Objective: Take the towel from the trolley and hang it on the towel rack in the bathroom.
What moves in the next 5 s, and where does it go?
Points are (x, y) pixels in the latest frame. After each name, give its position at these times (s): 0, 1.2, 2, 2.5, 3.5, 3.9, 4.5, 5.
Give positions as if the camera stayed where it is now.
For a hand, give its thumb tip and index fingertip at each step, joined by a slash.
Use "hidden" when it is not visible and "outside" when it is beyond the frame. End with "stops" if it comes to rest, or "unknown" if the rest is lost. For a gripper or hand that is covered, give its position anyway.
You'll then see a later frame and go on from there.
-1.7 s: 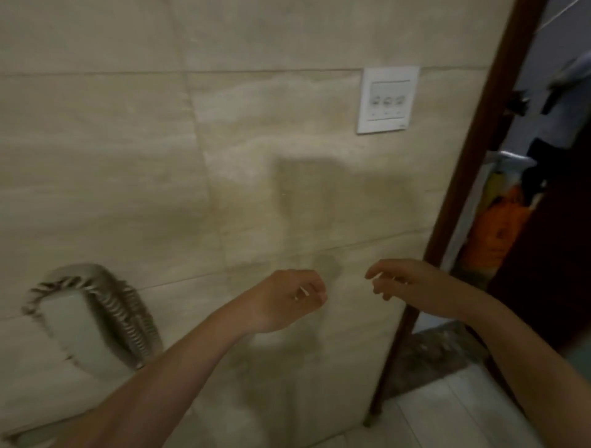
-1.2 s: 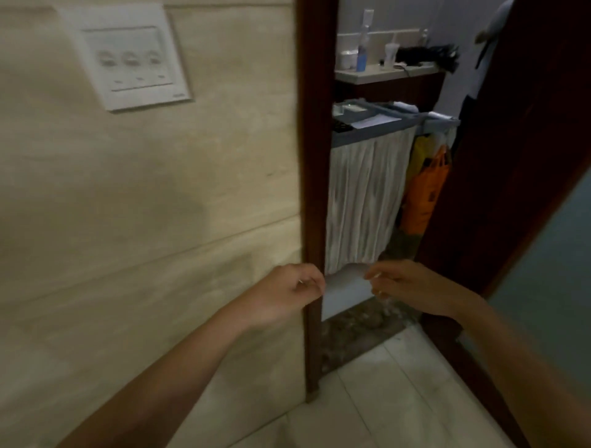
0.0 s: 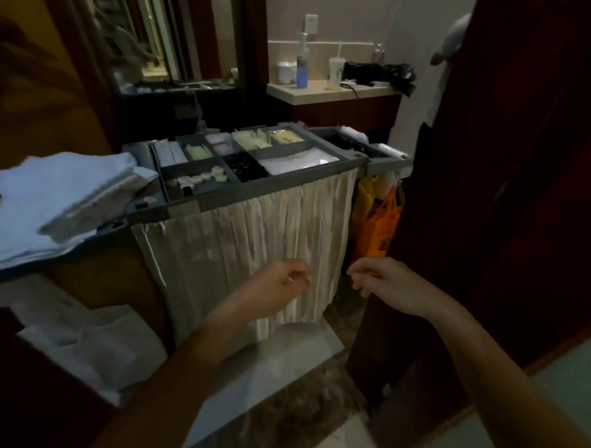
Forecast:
white quilted towel: (81, 192) (81, 192) (74, 191) (74, 202) (117, 176) (119, 167) (79, 130) (19, 132)
left hand: (310, 278)/(313, 282) (120, 162)/(119, 165) (104, 167)/(94, 162) (69, 191)/(19, 204) (136, 158)/(135, 163) (75, 134)/(89, 141) (52, 94)/(49, 96) outside
right hand: (350, 272)/(341, 274) (184, 164)/(180, 167) (117, 167)/(128, 167) (127, 178)/(132, 177) (147, 148)/(146, 150) (148, 124)/(147, 130) (104, 79)/(91, 98) (54, 75)/(46, 82)

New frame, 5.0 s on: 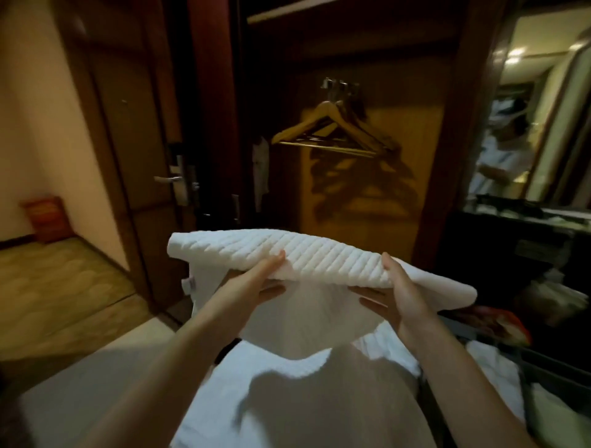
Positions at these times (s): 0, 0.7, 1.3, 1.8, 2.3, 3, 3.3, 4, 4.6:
white quilted towel: (314, 277) outside hidden hidden hidden hidden hidden hidden hidden
right hand: (380, 255)/(365, 259) (168, 369)/(139, 389) unknown

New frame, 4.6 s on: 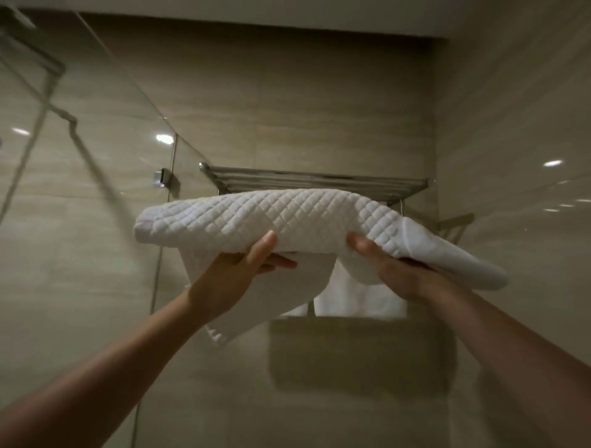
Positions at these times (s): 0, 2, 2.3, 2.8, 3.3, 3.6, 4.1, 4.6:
white quilted towel: (305, 236) (318, 166) (322, 164) (330, 162) (340, 165) (338, 167) (335, 161) (336, 162)
left hand: (276, 235)/(289, 233) (308, 166)/(293, 179) (329, 172)/(320, 146) (329, 161)/(328, 151) (344, 166)/(333, 159) (344, 168)/(331, 162) stops
right hand: (349, 230)/(340, 216) (322, 161)/(336, 157) (325, 152)/(325, 161) (350, 144)/(349, 158) (370, 150)/(371, 156) (352, 209)/(349, 202) (338, 186)/(343, 175) (337, 181)/(341, 176)

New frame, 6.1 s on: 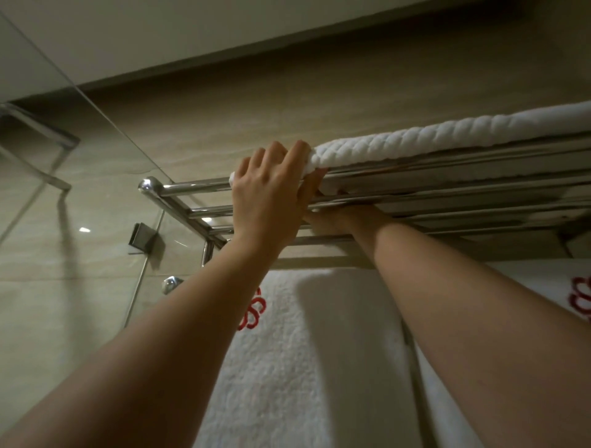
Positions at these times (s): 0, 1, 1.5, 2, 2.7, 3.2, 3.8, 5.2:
white quilted towel: (425, 148) (419, 142) (406, 156) (401, 153) (423, 139) (415, 99) (415, 99) hidden
left hand: (316, 166)/(301, 158) (323, 188)/(304, 154) (333, 249)/(323, 229) (345, 242)/(310, 216) (391, 160)/(373, 91) (422, 184)/(390, 172) unknown
right hand: (297, 210)/(312, 191) (427, 169)/(428, 124) (423, 145)/(444, 145) (431, 139)/(442, 145) (426, 146)/(442, 143) (511, 141)/(487, 145) unknown

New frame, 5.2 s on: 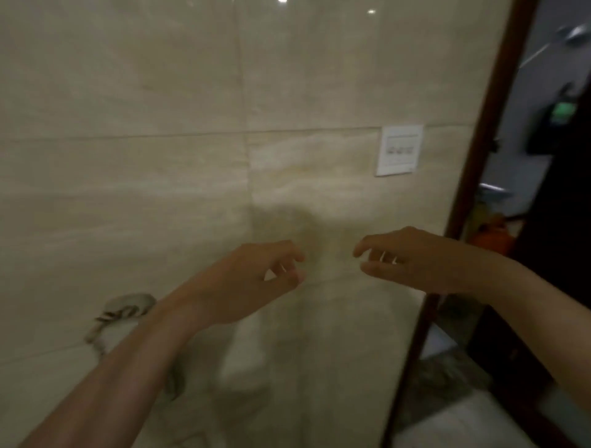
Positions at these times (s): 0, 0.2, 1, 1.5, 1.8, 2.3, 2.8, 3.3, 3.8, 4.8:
left hand: (306, 268)/(313, 263) (370, 287)/(376, 288) (581, 290)/(576, 294) (580, 253)/(569, 257) (555, 220)/(547, 223) (495, 203)/(488, 206) (435, 189)/(433, 191) (361, 178)/(357, 180) (338, 186)/(325, 187) (339, 184)/(319, 186)
right hand: (355, 263)/(345, 258) (425, 297)/(413, 290) outside outside/(589, 245) (563, 217)/(555, 219) (499, 197)/(490, 198) (439, 187)/(435, 189) (379, 177)/(376, 178) (342, 185)/(339, 191) (335, 183)/(328, 189)

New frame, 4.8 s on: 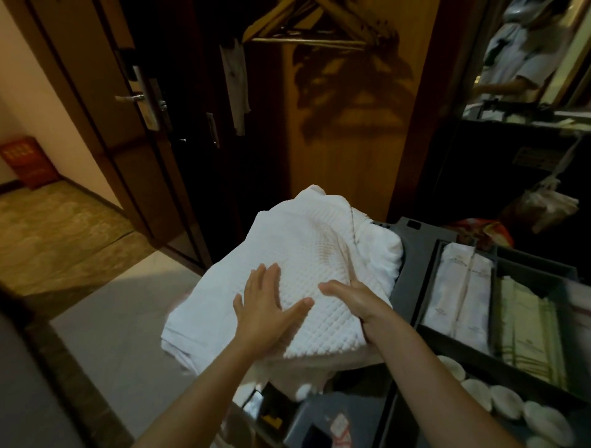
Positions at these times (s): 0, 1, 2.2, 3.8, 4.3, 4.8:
white textured towel with embossed motif: (309, 282) (307, 291) (204, 244) hidden hidden hidden
left hand: (310, 297)/(275, 262) (244, 239)/(272, 254) (168, 196)/(189, 199) unknown
right hand: (314, 283)/(328, 274) (366, 252)/(367, 236) (277, 204)/(267, 235) unknown

